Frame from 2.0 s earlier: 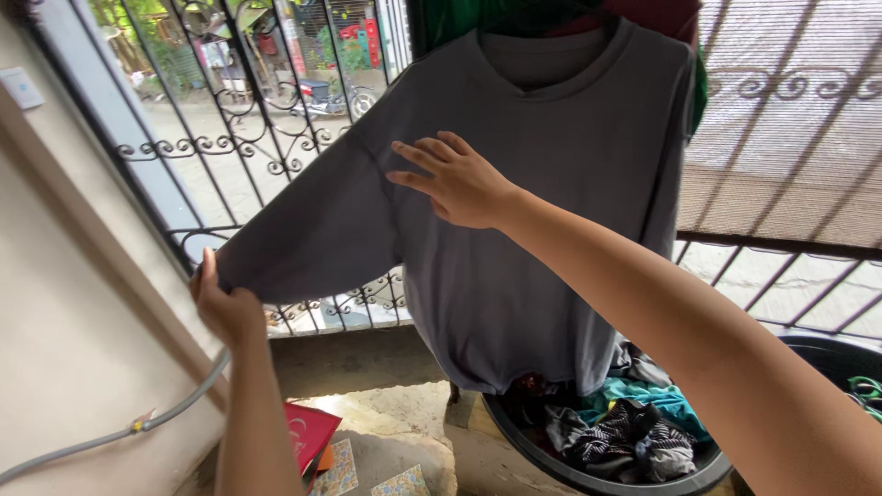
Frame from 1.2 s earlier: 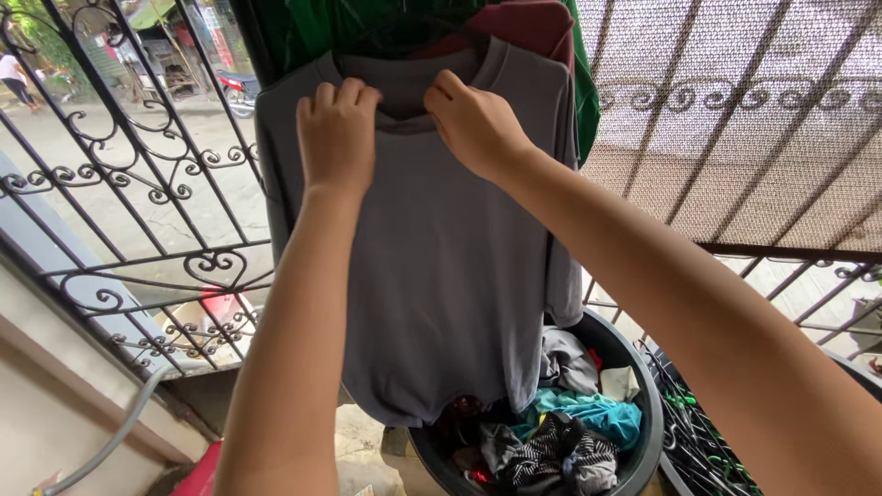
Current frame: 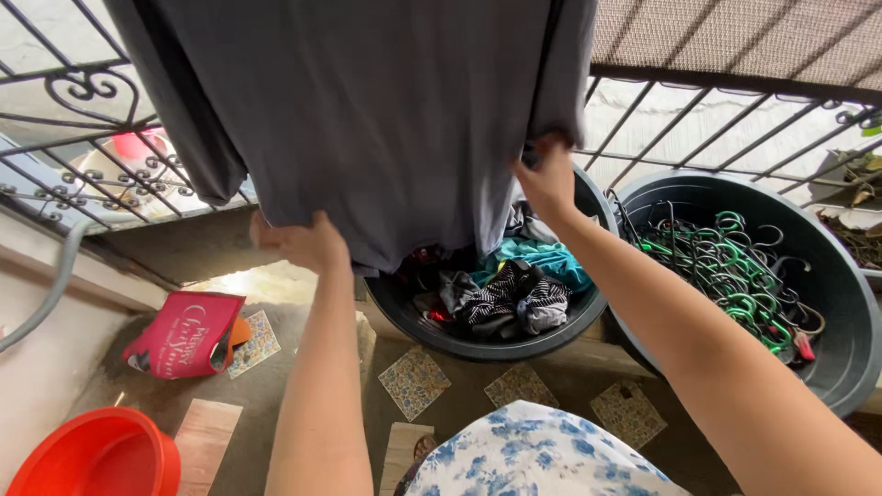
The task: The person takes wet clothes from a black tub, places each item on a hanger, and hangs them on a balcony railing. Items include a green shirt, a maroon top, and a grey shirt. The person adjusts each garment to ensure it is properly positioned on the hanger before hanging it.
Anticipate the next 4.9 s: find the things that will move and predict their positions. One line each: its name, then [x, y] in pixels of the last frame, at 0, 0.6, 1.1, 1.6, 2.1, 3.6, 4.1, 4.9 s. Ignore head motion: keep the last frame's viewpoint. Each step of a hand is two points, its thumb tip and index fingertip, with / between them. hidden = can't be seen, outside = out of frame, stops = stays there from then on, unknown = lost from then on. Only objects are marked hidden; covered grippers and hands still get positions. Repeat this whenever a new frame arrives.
grey long-sleeved shirt: [386, 110] [401, 159] [395, 160] [388, 170] [385, 172] [376, 160] [380, 146] [380, 146]
left hand: [319, 216]/[256, 217] [354, 228]/[344, 227] [331, 267]/[306, 266] [296, 306]/[294, 313] [300, 343]/[300, 350] [331, 306]/[332, 318] [490, 280]/[483, 284] [531, 230]/[521, 190]
right hand: [513, 162]/[539, 148] [531, 185]/[527, 177] [506, 235]/[513, 233] [542, 273]/[545, 270] [541, 287]/[537, 278] [466, 225]/[481, 237] [566, 283]/[572, 260] [549, 283]/[525, 256]

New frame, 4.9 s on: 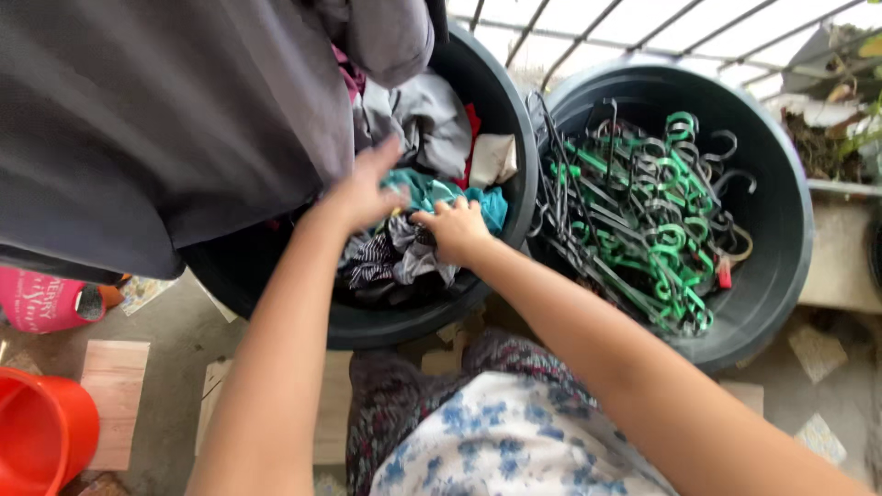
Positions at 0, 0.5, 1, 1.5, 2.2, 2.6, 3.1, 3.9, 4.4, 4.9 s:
teal garment with yellow trim: [448, 194] [448, 194] [448, 194] [448, 194] [448, 194] [448, 194] [448, 194] [432, 222] [448, 195] [436, 185]
light grey garment: [425, 121] [425, 121] [423, 120] [389, 193] [380, 186] [302, 244] stops
red garment: [470, 138] [470, 138] [470, 138] [470, 138] [439, 155] [325, 188] [293, 213] [261, 155] stops
cream cloth: [493, 158] [493, 158] [493, 158] [493, 158] [493, 158] [493, 158] [385, 219] [330, 196] [389, 197] [380, 198]
pale lavender garment with red trim: hidden hidden hidden hidden hidden [467, 185] [442, 165] [461, 146] [415, 117] [415, 117]
black-and-white striped garment: [375, 258] [375, 258] [375, 258] [375, 258] [375, 258] [375, 258] [375, 258] [425, 267] [460, 251] hidden
light blue garment: hidden [271, 165] [264, 164] [256, 202] [218, 179] stops
left hand: [408, 199]/[396, 137] [291, 155]/[277, 87] [278, 148]/[257, 98] [287, 153]/[266, 100] [372, 150]/[368, 120] [428, 207]/[408, 189] [366, 234]/[368, 202] [406, 141]/[421, 139] [381, 160]/[376, 146] [361, 194]/[362, 177]
right hand: [443, 254]/[416, 218] [457, 247]/[436, 244] [381, 153]/[374, 98] [399, 266]/[397, 251] [408, 223]/[397, 189] [404, 280]/[379, 256] [450, 192]/[469, 165] [497, 164]/[469, 148] [461, 140]/[473, 121] [436, 209]/[445, 182]

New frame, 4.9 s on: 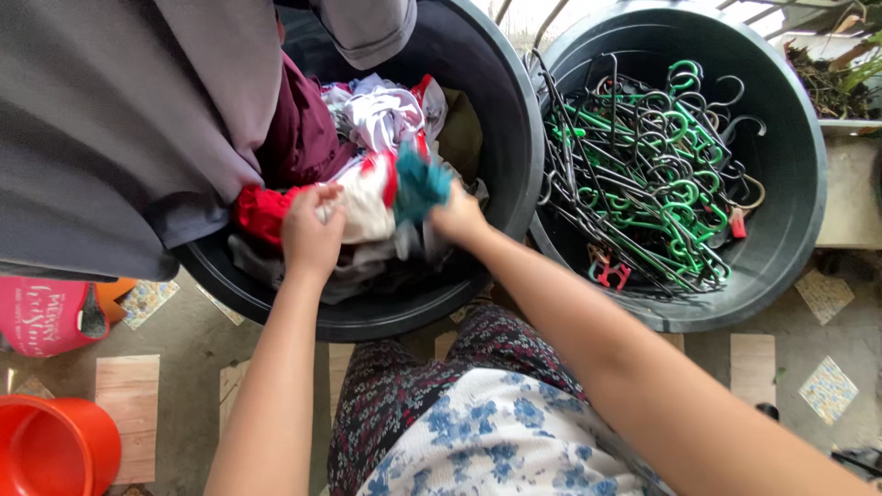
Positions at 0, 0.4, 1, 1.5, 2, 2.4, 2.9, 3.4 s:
teal garment with yellow trim: [420, 183] [422, 46] [366, 78] stops
light grey garment: [345, 265] [345, 265] [274, 165] [252, 186] [256, 180] [258, 193] [250, 189] [265, 185]
cream cloth: [361, 204] [312, 154] [312, 154] hidden hidden hidden hidden hidden
dark grey garment: hidden [444, 205] [415, 219] [427, 202] [406, 126] [414, 129] stops
red and grey patterned garment: hidden hidden hidden [352, 239] [352, 239] [337, 250] [344, 253] [366, 217]
left hand: [338, 202]/[338, 184] [406, 252]/[398, 224] [334, 202]/[326, 146] [310, 210]/[271, 149] [314, 211]/[277, 152] [316, 222]/[285, 161] [315, 216]/[288, 158] [364, 247]/[337, 180]
right hand: [423, 208]/[430, 179] [400, 60]/[411, 62] [416, 277]/[391, 252] [438, 187]/[433, 183] [471, 74]/[451, 48] [389, 262]/[383, 258] [370, 248]/[346, 244] [425, 147]/[408, 130]

